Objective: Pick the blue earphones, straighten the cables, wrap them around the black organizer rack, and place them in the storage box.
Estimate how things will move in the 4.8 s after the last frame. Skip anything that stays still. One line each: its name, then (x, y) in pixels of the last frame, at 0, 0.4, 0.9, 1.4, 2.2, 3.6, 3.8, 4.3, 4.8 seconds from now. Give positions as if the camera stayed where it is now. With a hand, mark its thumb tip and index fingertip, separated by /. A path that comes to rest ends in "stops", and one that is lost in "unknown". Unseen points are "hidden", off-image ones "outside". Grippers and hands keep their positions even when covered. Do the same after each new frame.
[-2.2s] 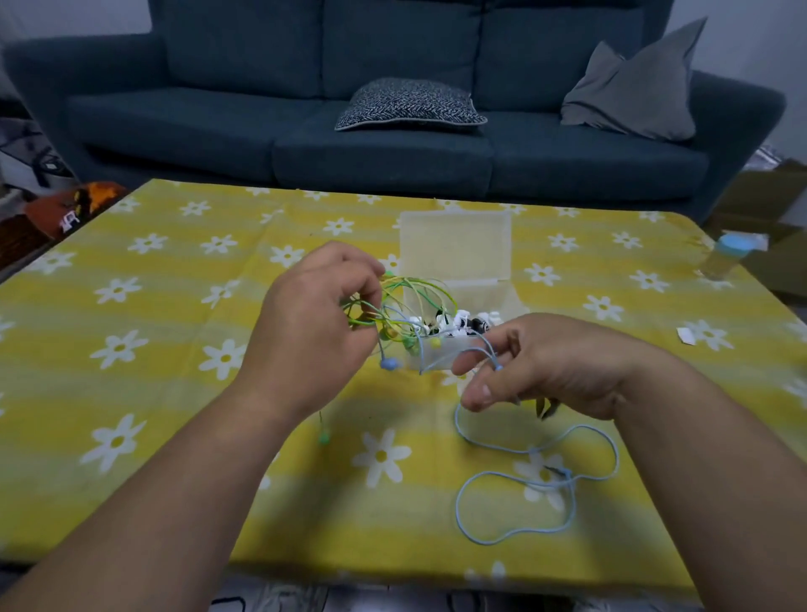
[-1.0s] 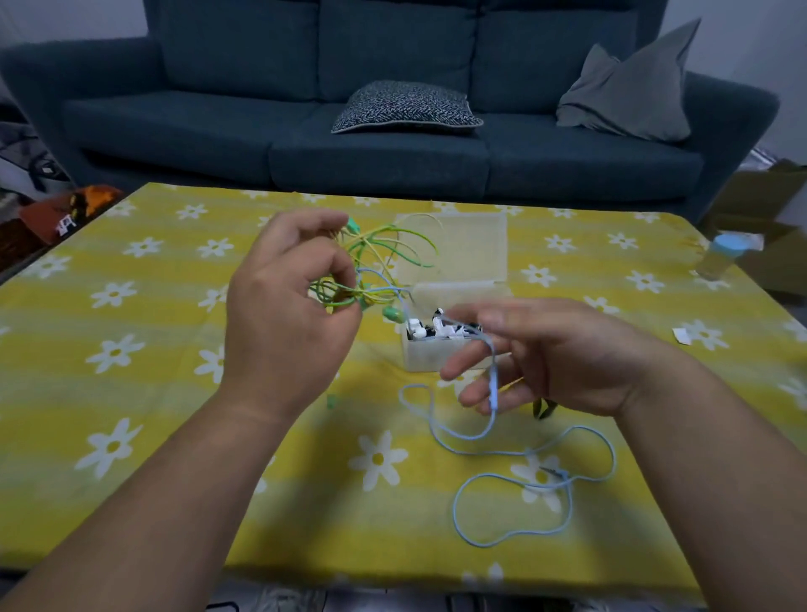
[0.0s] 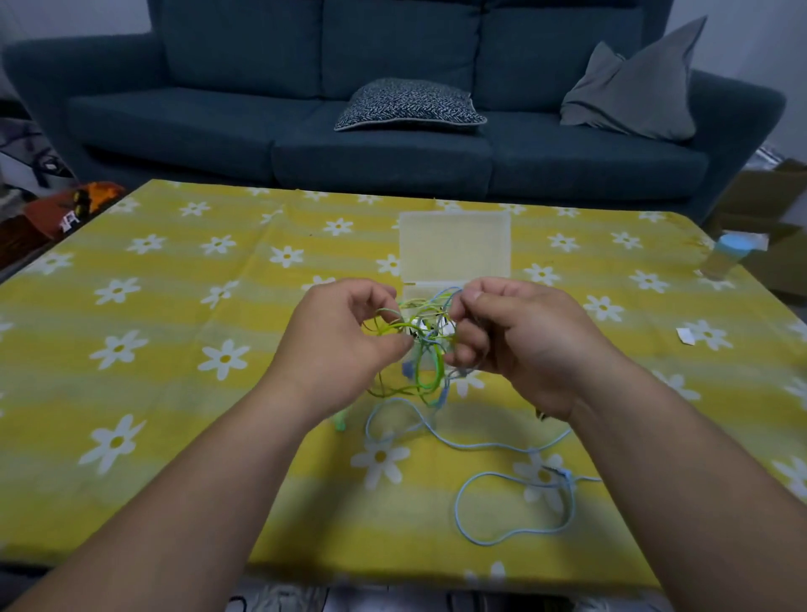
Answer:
blue earphones: (454, 423) (457, 404) (458, 396) (454, 396) (465, 402) (462, 396) stops
tangled green and yellow earphones: (411, 343) (418, 322) (426, 305) (428, 308) (427, 333) (430, 320) (440, 317) (442, 314) (437, 329)
left hand: (410, 341)/(400, 324) (389, 278)/(370, 326) (440, 338)/(413, 310) (412, 315)/(406, 331) (410, 308)/(419, 328) (385, 314)/(384, 309) (407, 316)/(393, 275) (428, 324)/(431, 330) (436, 320)/(419, 337)
right hand: (461, 296)/(453, 318) (485, 286)/(512, 310) (517, 258)/(541, 290) (502, 273)/(518, 290) (451, 313)/(508, 309) (464, 309)/(501, 305) (454, 306)/(501, 298) (452, 315)/(505, 298) (435, 315)/(491, 324)

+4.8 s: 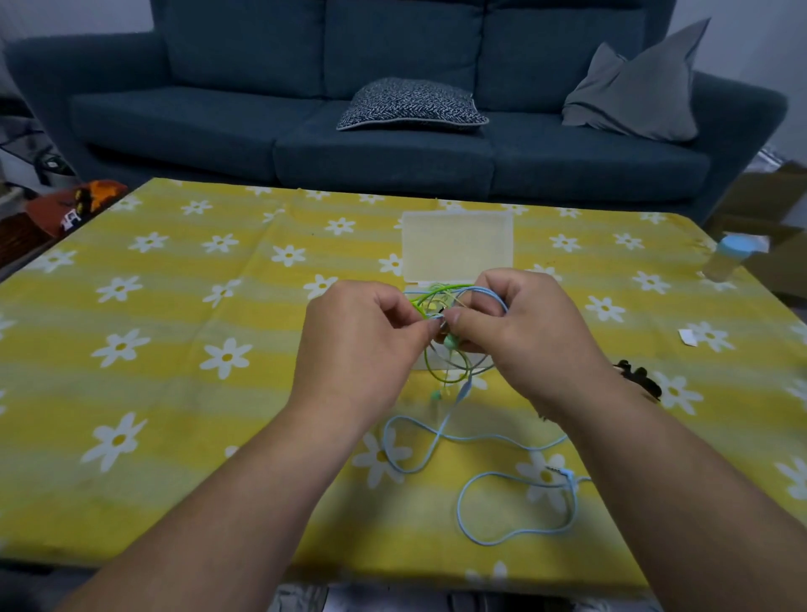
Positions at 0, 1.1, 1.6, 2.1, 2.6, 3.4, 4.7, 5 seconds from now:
blue earphones: (463, 397) (461, 397) (462, 403) (465, 402) (468, 398) (463, 404) (480, 401) (489, 391)
tangled green and yellow earphones: (441, 328) (440, 340) (441, 345) (447, 349) (450, 329) (427, 360) (396, 389) (367, 389)
left hand: (440, 319)/(423, 336) (423, 312)/(434, 300) (418, 325)/(422, 328) (415, 330)/(429, 313) (398, 333)/(409, 304) (426, 332)/(414, 308) (391, 318)/(385, 274) (409, 337)/(407, 332)
right hand: (439, 314)/(495, 324) (442, 328)/(492, 321) (443, 325)/(488, 318) (444, 322)/(506, 311) (462, 304)/(491, 298) (473, 280)/(477, 318) (464, 255)/(455, 280) (526, 211)/(551, 253)

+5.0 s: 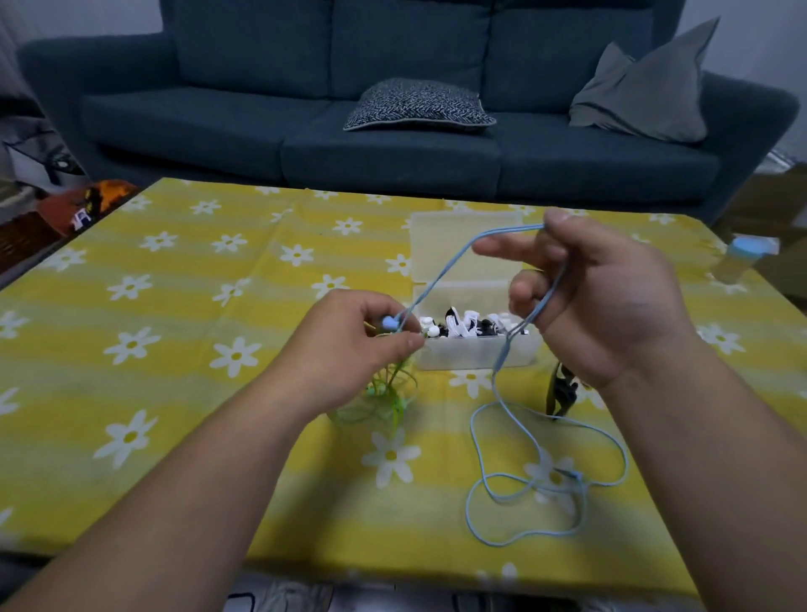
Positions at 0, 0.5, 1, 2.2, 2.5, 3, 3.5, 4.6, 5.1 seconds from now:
blue earphones: (501, 391) (523, 383) (513, 416) (604, 460) (575, 463) (558, 467) (578, 470) (562, 443) (561, 439)
tangled green and yellow earphones: (378, 389) (377, 383) (316, 402) stops
black organizer rack: (561, 391) (561, 391) (561, 391) (561, 391) (561, 391) (549, 388) (552, 336) (502, 307) (496, 318)
left hand: (420, 337)/(418, 332) (374, 307)/(381, 316) (424, 313)/(404, 266) (491, 380)/(481, 394) (489, 394)/(482, 414) (486, 405)/(462, 416) (471, 313)/(440, 353) (496, 302)/(497, 266) (492, 311)/(505, 291)
right hand: (540, 212)/(566, 254) (576, 234)/(588, 263) (488, 267)/(502, 304) (650, 387)/(683, 395) (589, 386)/(607, 408) (554, 401)/(579, 407) (559, 369)/(599, 373) (546, 298)/(536, 305) (544, 294)/(551, 307)

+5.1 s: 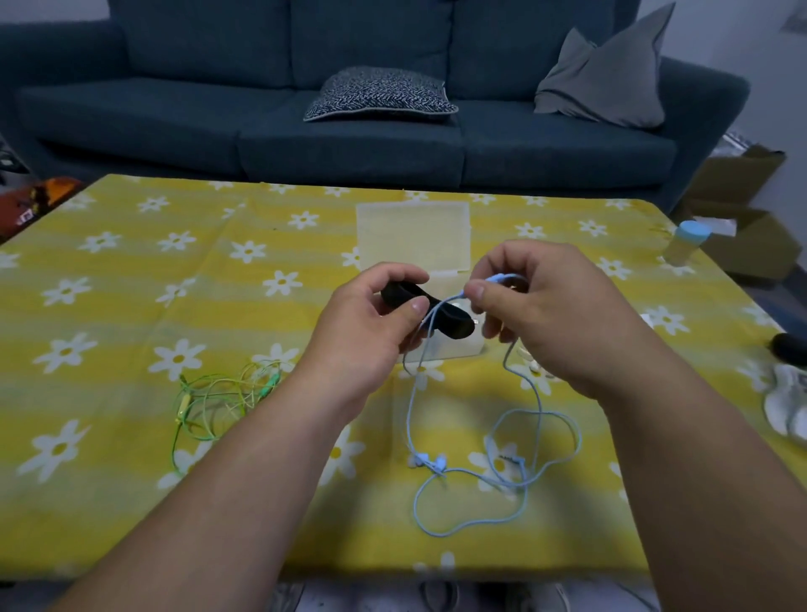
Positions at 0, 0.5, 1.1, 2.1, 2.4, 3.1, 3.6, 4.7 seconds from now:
blue earphones: (482, 429) (487, 429) (485, 428) (500, 411) (511, 365) (509, 415) (490, 433) (493, 415)
black organizer rack: (429, 309) (453, 324) (433, 309) (440, 355) (417, 368) (398, 368) (407, 372) (399, 336)
left hand: (422, 303)/(432, 282) (436, 309)/(447, 288) (418, 311)/(433, 271) (438, 343)/(461, 321) (415, 357)/(446, 334) (400, 357)/(429, 331) (416, 357)/(443, 335) (406, 321)/(416, 300)
right hand: (466, 284)/(472, 297) (488, 277)/(486, 284) (488, 279)/(496, 293) (566, 211)/(570, 209) (645, 194)/(659, 189) (594, 290)/(593, 289) (406, 364)/(394, 349) (447, 300)/(452, 326)

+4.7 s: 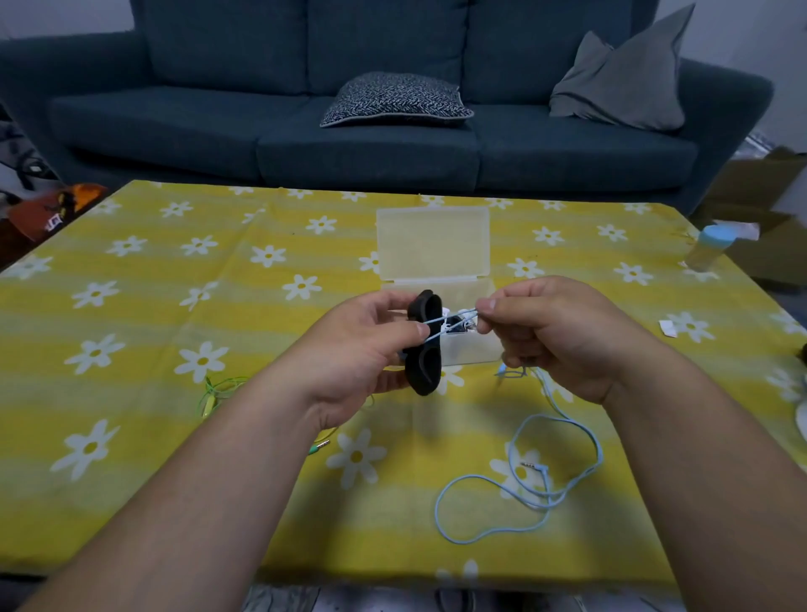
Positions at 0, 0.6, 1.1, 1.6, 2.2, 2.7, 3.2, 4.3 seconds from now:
blue earphones: (520, 423) (521, 424) (522, 429) (503, 437) (511, 432) (519, 424) (503, 424) (501, 414)
black organizer rack: (424, 342) (432, 328) (450, 360) (413, 306) (427, 320) (461, 338) (407, 288) (414, 314)
left hand: (431, 327)/(441, 306) (427, 314)/(442, 300) (445, 349)/(464, 330) (404, 296)/(411, 282) (421, 307)/(428, 295) (451, 329)/(467, 314) (398, 276)/(410, 262) (409, 306)/(414, 294)
right hand: (473, 306)/(477, 332) (476, 316)/(488, 333) (477, 302)/(481, 310) (431, 353)/(424, 387) (432, 331)/(426, 359) (476, 279)/(485, 300) (432, 345)/(425, 382) (471, 268)/(476, 302)

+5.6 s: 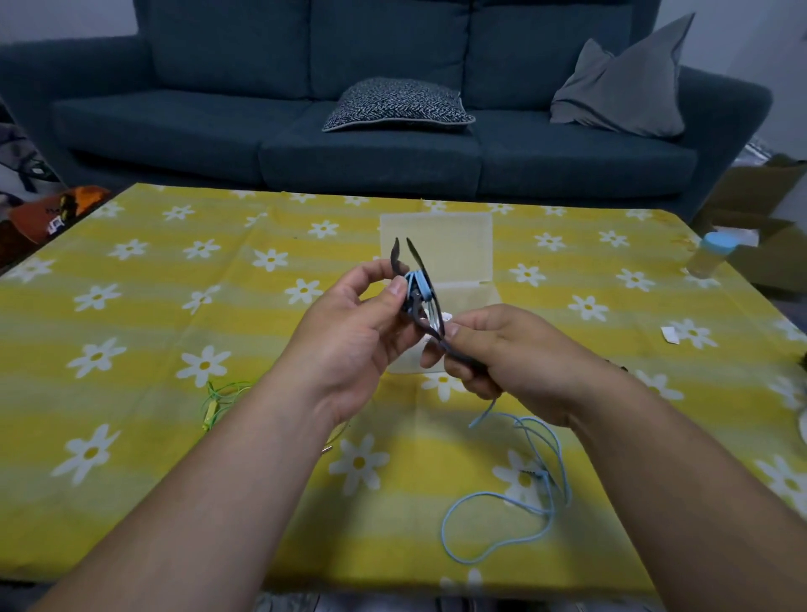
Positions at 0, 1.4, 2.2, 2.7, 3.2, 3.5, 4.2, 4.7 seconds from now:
blue earphones: (494, 423) (484, 418) (470, 422) (498, 417) (488, 413) (467, 405) (471, 362) (532, 290)
black organizer rack: (419, 293) (475, 346) (416, 307) (436, 339) (470, 341) (432, 281) (339, 245) (290, 262)
left hand: (405, 280)/(413, 268) (461, 339)/(478, 320) (409, 300)/(413, 285) (434, 331)/(443, 313) (458, 334)/(474, 313) (423, 281)/(432, 258) (331, 245)/(326, 231) (277, 262)/(273, 249)
right hand: (440, 325)/(427, 366) (483, 273)/(495, 304) (435, 351)/(440, 380) (465, 311)/(473, 329) (471, 299)/(462, 318) (453, 306)/(438, 334) (481, 368)/(476, 339) (570, 269)/(556, 263)

